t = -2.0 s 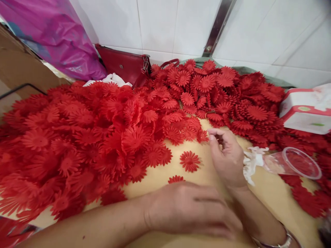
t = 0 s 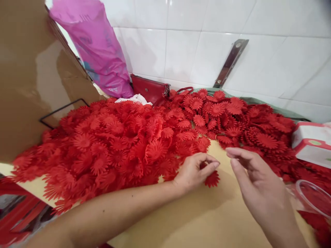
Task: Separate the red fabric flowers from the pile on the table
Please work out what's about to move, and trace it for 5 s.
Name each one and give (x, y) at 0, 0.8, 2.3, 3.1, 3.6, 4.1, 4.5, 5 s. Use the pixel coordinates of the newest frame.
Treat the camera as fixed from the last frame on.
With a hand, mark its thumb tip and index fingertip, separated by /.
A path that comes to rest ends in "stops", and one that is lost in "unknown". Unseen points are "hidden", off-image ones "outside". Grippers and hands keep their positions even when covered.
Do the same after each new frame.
stack of red fabric flowers: (211, 177) (212, 162) (213, 163) (212, 162) (212, 162) (211, 163) (213, 164) (213, 161)
large crumpled white tissue: (260, 190) (260, 190) (260, 190) (260, 190) (262, 184) (239, 164) stops
small white tissue wad: (269, 178) (269, 178) (269, 178) (269, 178) (269, 178) (269, 178) (265, 177) (254, 170)
left hand: (221, 165)/(220, 167) (214, 162)/(213, 150) (212, 165)/(212, 165) (209, 162)/(210, 163) (211, 162)/(213, 162) (210, 162)/(213, 162) (210, 163)/(214, 163) (208, 159)/(211, 153)
right hand: (231, 162)/(227, 152) (218, 161)/(224, 154) (214, 165)/(213, 157) (250, 174)/(250, 167) (255, 197)/(255, 204) (239, 188)/(234, 176) (269, 194)/(258, 182) (257, 170)/(256, 180)

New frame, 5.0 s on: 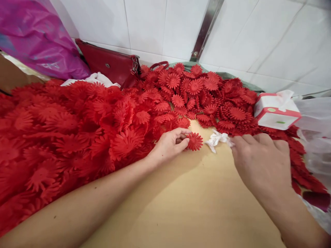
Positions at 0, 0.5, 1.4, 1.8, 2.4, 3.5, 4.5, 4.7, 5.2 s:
small white tissue wad: (231, 143) (203, 137) (203, 132) (208, 131) (198, 135) (240, 149) stops
left hand: (189, 141)/(192, 134) (187, 141)/(192, 135) (185, 138)/(190, 132) (187, 135)/(190, 131) (192, 133)/(193, 138) (195, 134)/(193, 141) (198, 139)/(190, 137) (195, 137)/(187, 134) (192, 136)/(190, 135)
right hand: (233, 143)/(231, 151) (204, 140)/(200, 137) (203, 138)/(200, 134) (209, 134)/(207, 129) (201, 135)/(200, 131) (194, 141)/(194, 134) (196, 141)/(194, 140) (196, 141)/(194, 140) (193, 143)/(195, 135)

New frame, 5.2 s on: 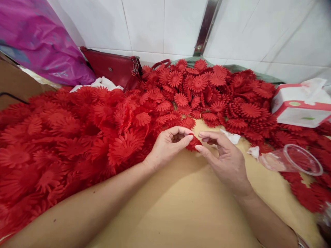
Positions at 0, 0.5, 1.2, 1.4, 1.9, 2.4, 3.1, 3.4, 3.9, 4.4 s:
stack of red fabric flowers: (193, 143) (196, 146) (198, 148) (196, 147) (196, 147) (198, 144) (198, 146) (200, 147) (194, 143) (195, 145)
left hand: (195, 137)/(193, 137) (198, 143)/(196, 139) (198, 146)/(202, 142) (196, 144)/(201, 141) (196, 145)/(200, 143) (196, 142)/(195, 140) (197, 145)/(198, 143) (197, 144)/(197, 142) (197, 144)/(191, 143) (197, 144)/(190, 140)
right hand: (196, 145)/(199, 136) (201, 143)/(199, 141) (203, 144)/(201, 145) (201, 145)/(199, 144) (200, 144)/(197, 143) (207, 138)/(204, 142) (204, 141)/(201, 143) (206, 140)/(204, 145) (199, 144)/(195, 141) (200, 145)/(199, 144)

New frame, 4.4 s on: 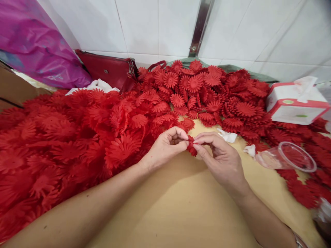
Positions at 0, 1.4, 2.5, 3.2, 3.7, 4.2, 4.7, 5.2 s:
stack of red fabric flowers: (191, 145) (193, 138) (195, 140) (194, 135) (187, 130) (195, 140) (197, 140) (192, 134)
left hand: (193, 144)/(186, 141) (189, 139)/(181, 135) (196, 144)/(183, 139) (191, 138)/(178, 137) (188, 134)/(175, 133) (198, 146)/(185, 139) (195, 139)/(182, 137) (188, 135)/(178, 135)
right hand: (197, 145)/(195, 144) (222, 129)/(225, 131) (201, 142)/(199, 143) (220, 133)/(217, 136) (202, 140)/(204, 135) (202, 142)/(200, 144) (206, 138)/(204, 142) (224, 129)/(224, 133)

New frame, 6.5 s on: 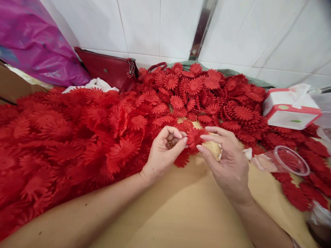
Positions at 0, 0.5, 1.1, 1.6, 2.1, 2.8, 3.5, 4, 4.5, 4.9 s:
stack of red fabric flowers: (194, 138) (198, 139) (196, 140) (199, 141) (201, 138) (209, 131) (191, 142) (200, 141) (200, 141) (203, 138)
left hand: (192, 140)/(181, 140) (196, 142)/(182, 141) (195, 143)/(182, 142) (197, 144)/(183, 143) (197, 142)/(182, 143) (184, 138)/(190, 144) (190, 142)/(187, 148) (187, 139)/(192, 142) (197, 150)/(198, 144) (180, 140)/(182, 131)
right hand: (200, 145)/(202, 138) (203, 144)/(201, 146) (199, 144)/(199, 140) (205, 141)/(202, 141) (214, 136)/(211, 141) (222, 131)/(222, 131) (208, 144)/(199, 135) (203, 141)/(200, 143) (199, 143)/(201, 152) (208, 137)/(206, 141)

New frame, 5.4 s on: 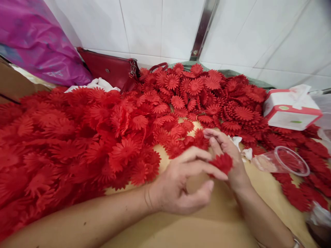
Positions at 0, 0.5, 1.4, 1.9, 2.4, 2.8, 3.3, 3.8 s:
stack of red fabric flowers: (222, 164) (187, 141) (192, 144) stops
left hand: (211, 184)/(226, 178) (190, 145)/(195, 144) (195, 142)/(190, 149) (198, 148)/(196, 148) (198, 148)/(200, 148) (196, 147)/(200, 147) (197, 146)/(202, 147) (196, 148)/(202, 148)
right hand: (209, 137)/(205, 132) (214, 135)/(209, 130) (195, 148)/(193, 141) (203, 142)/(200, 144) (201, 144)/(197, 142) (197, 146)/(195, 141) (198, 147)/(197, 143) (198, 148)/(195, 147)

